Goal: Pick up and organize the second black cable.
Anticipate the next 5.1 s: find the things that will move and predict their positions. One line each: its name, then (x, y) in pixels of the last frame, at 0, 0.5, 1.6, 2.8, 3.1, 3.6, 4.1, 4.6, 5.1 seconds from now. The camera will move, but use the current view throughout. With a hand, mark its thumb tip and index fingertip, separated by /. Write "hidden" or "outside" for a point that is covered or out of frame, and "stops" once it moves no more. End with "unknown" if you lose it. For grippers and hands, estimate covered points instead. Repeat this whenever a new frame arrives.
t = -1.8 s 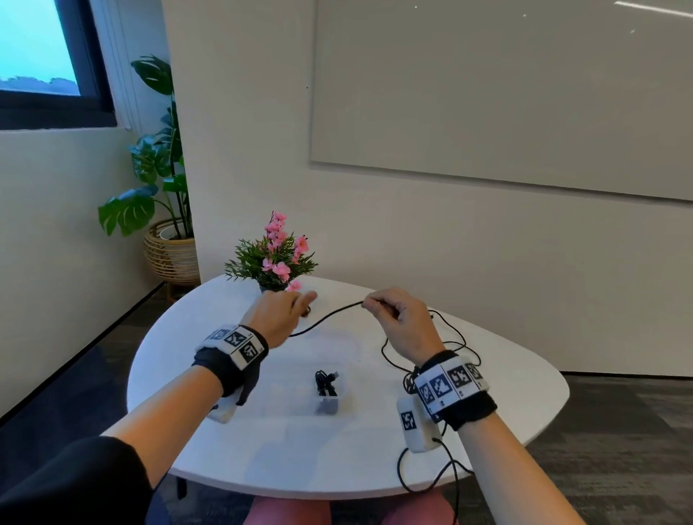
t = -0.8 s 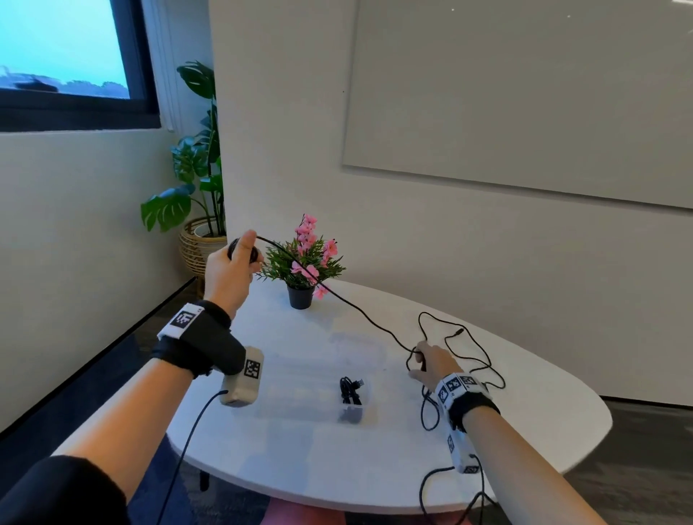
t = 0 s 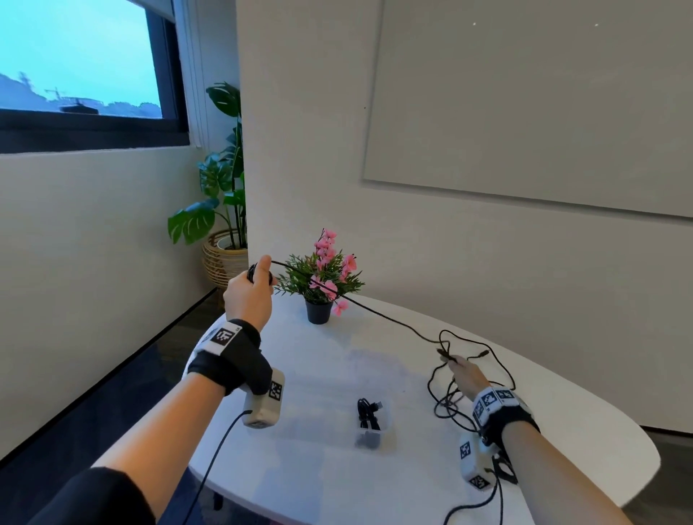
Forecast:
thin black cable: (368, 310) (378, 319) (349, 287) (374, 325) (354, 320) (329, 309) (367, 361) (377, 360) (375, 364)
left hand: (264, 253)/(275, 280) (265, 261)/(279, 287) (359, 262)/(350, 296) (402, 336)/(382, 348) (364, 298)/(378, 318) (332, 276)/(339, 300) (368, 315)/(370, 377) (376, 355)/(381, 348) (361, 362)/(354, 362)
right hand: (452, 361)/(442, 362) (480, 363)/(472, 367) (375, 295)/(372, 269) (390, 319)/(385, 318) (397, 314)/(400, 314) (355, 373)/(340, 369) (370, 354)/(378, 345) (377, 348)/(370, 339) (393, 355)/(394, 359)

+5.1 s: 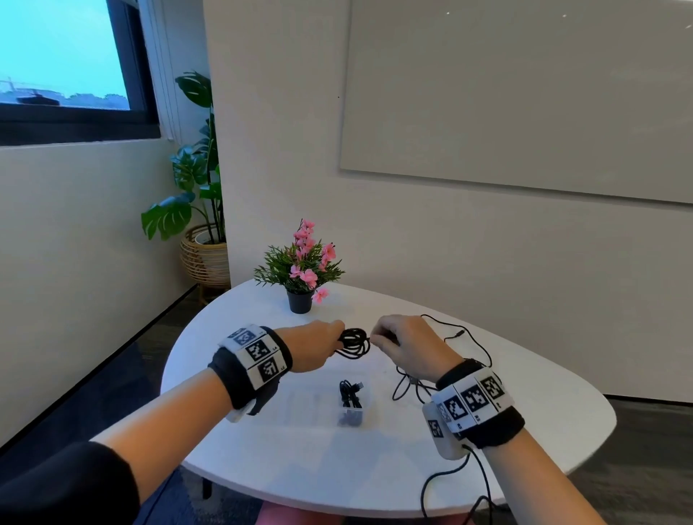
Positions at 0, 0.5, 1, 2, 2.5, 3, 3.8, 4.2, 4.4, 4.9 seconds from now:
thin black cable: (353, 343) (364, 336) (337, 317) (346, 345) (328, 356) (323, 380) (317, 394) (319, 396) (319, 394) (326, 395)
left hand: (340, 343)/(333, 343) (352, 334)/(346, 335) (326, 315)/(320, 312) (335, 348)/(333, 346) (327, 354)/(328, 338) (318, 364)/(324, 345) (293, 420)/(303, 409) (308, 419)/(319, 397) (315, 424)/(323, 396) (321, 426)/(318, 402)
right hand: (370, 334)/(371, 338) (366, 318)/(356, 322) (350, 344)/(347, 347) (337, 351)/(333, 344) (330, 361)/(333, 361) (322, 376)/(329, 385) (316, 399)/(329, 397) (323, 403)/(331, 408) (316, 408)/(330, 401) (336, 382)/(335, 379)

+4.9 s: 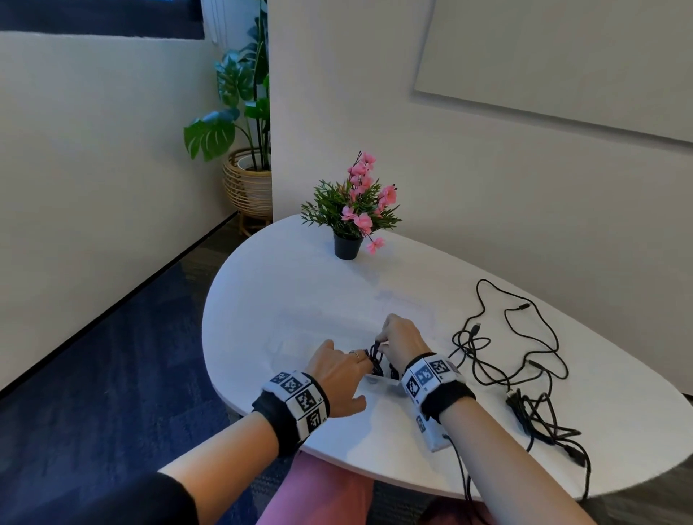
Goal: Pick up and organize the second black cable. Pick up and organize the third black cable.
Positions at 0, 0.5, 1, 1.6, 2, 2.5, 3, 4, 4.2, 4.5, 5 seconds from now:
thick black cable: (544, 424) (544, 424) (517, 404) (488, 322) (571, 300) (495, 303) (469, 282) (447, 288) (457, 275) (472, 285) (468, 275)
long tangled thin black cable: (506, 341) (506, 341) (506, 341) (463, 344) (500, 355) (570, 415) stops
left hand: (367, 390)/(364, 364) (366, 389)/(368, 366) (383, 381)/(368, 367) (477, 380)/(466, 325) (465, 383)/(464, 351) (510, 297)/(487, 273) (447, 276)/(445, 282) (387, 231)/(390, 246) (394, 227)/(393, 236) (437, 244)/(427, 266) (470, 220)/(486, 206)
right hand: (384, 343)/(383, 340) (383, 352)/(386, 355) (501, 430)/(530, 413) (490, 326)/(485, 325) (573, 303)/(567, 321) (509, 309)/(505, 305) (518, 286)/(508, 283) (549, 276)/(539, 295) (561, 270)/(556, 285) (579, 255)/(565, 271) (515, 285)/(520, 314)

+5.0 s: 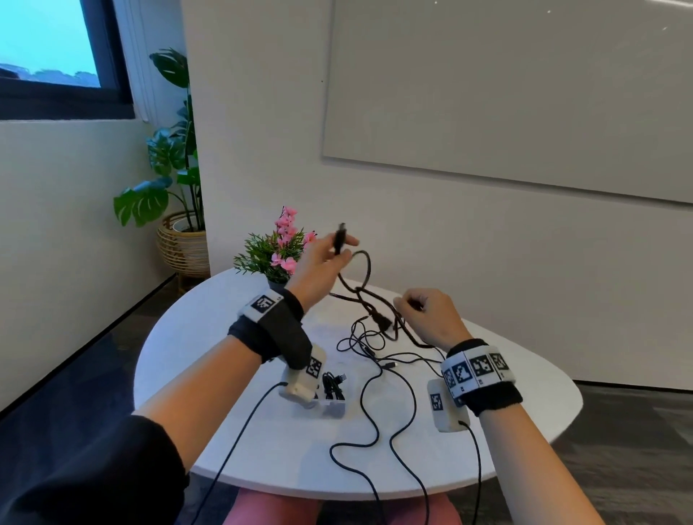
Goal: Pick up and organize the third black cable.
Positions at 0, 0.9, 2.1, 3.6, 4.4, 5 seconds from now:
thick black cable: (366, 294) (381, 269) (346, 284) (307, 264) (354, 290) (346, 282)
left hand: (350, 249)/(360, 239) (288, 258)/(301, 259) (330, 251)/(332, 237) (275, 199)/(290, 208) (372, 317)/(367, 299) (350, 277)/(363, 293)
right hand: (396, 295)/(402, 317) (459, 282)/(451, 298) (365, 285)/(355, 284) (345, 297)/(344, 321) (364, 282)/(374, 280) (371, 285)/(379, 284)

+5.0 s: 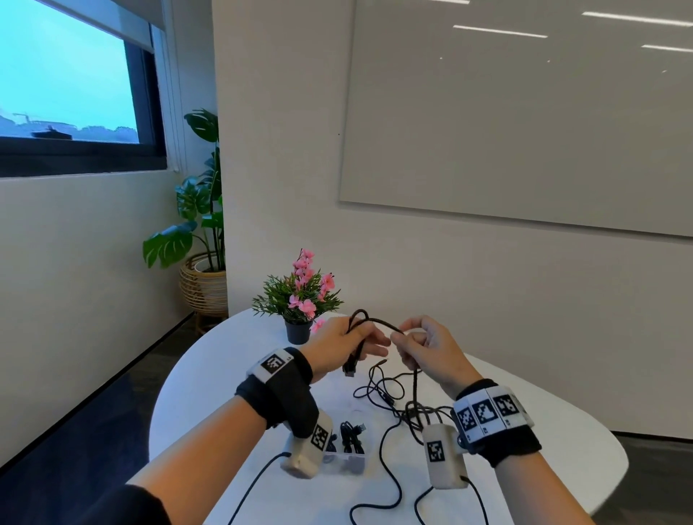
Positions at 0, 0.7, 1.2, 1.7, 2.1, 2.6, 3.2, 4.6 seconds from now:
thick black cable: (366, 329) (338, 335) (366, 354) (350, 342) (324, 329) (357, 349) (356, 328) (318, 314)
left hand: (370, 324)/(383, 341) (323, 295)/(342, 300) (375, 325)/(370, 366) (356, 326)/(369, 345) (306, 295)/(331, 304) (356, 314)/(348, 339) (351, 325)/(350, 344) (298, 279)/(331, 285)
right hand: (391, 332)/(399, 331) (356, 364)/(353, 381) (366, 350)/(375, 348) (376, 335)/(382, 349) (353, 375)/(362, 407) (373, 340)/(370, 340) (375, 408)/(377, 398) (337, 364)/(336, 380)

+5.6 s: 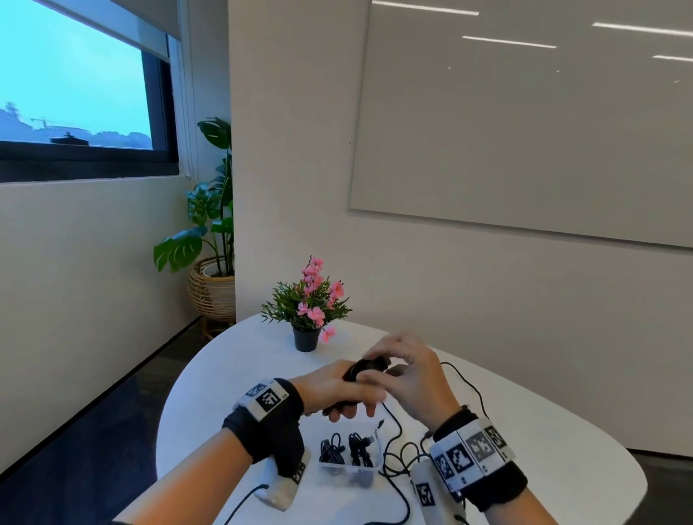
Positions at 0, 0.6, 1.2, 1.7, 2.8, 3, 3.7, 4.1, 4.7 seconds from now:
thick black cable: (366, 372) (366, 401) (374, 393) (381, 369) (384, 362) (380, 361) (367, 390) (375, 390) (342, 410)
left hand: (387, 390)/(381, 395) (373, 436)/(373, 396) (369, 381)/(366, 378) (372, 353)/(371, 354) (377, 354)/(364, 341) (368, 353)/(360, 337) (355, 373)/(357, 379) (387, 414)/(366, 386) (320, 420)/(331, 387)
right hand: (361, 376)/(365, 359) (355, 393)/(357, 386) (383, 370)/(382, 368) (397, 359)/(390, 352) (384, 353)/(376, 349) (384, 356)/(375, 357) (373, 377)/(367, 368) (373, 387)/(375, 376) (352, 405)/(350, 395)

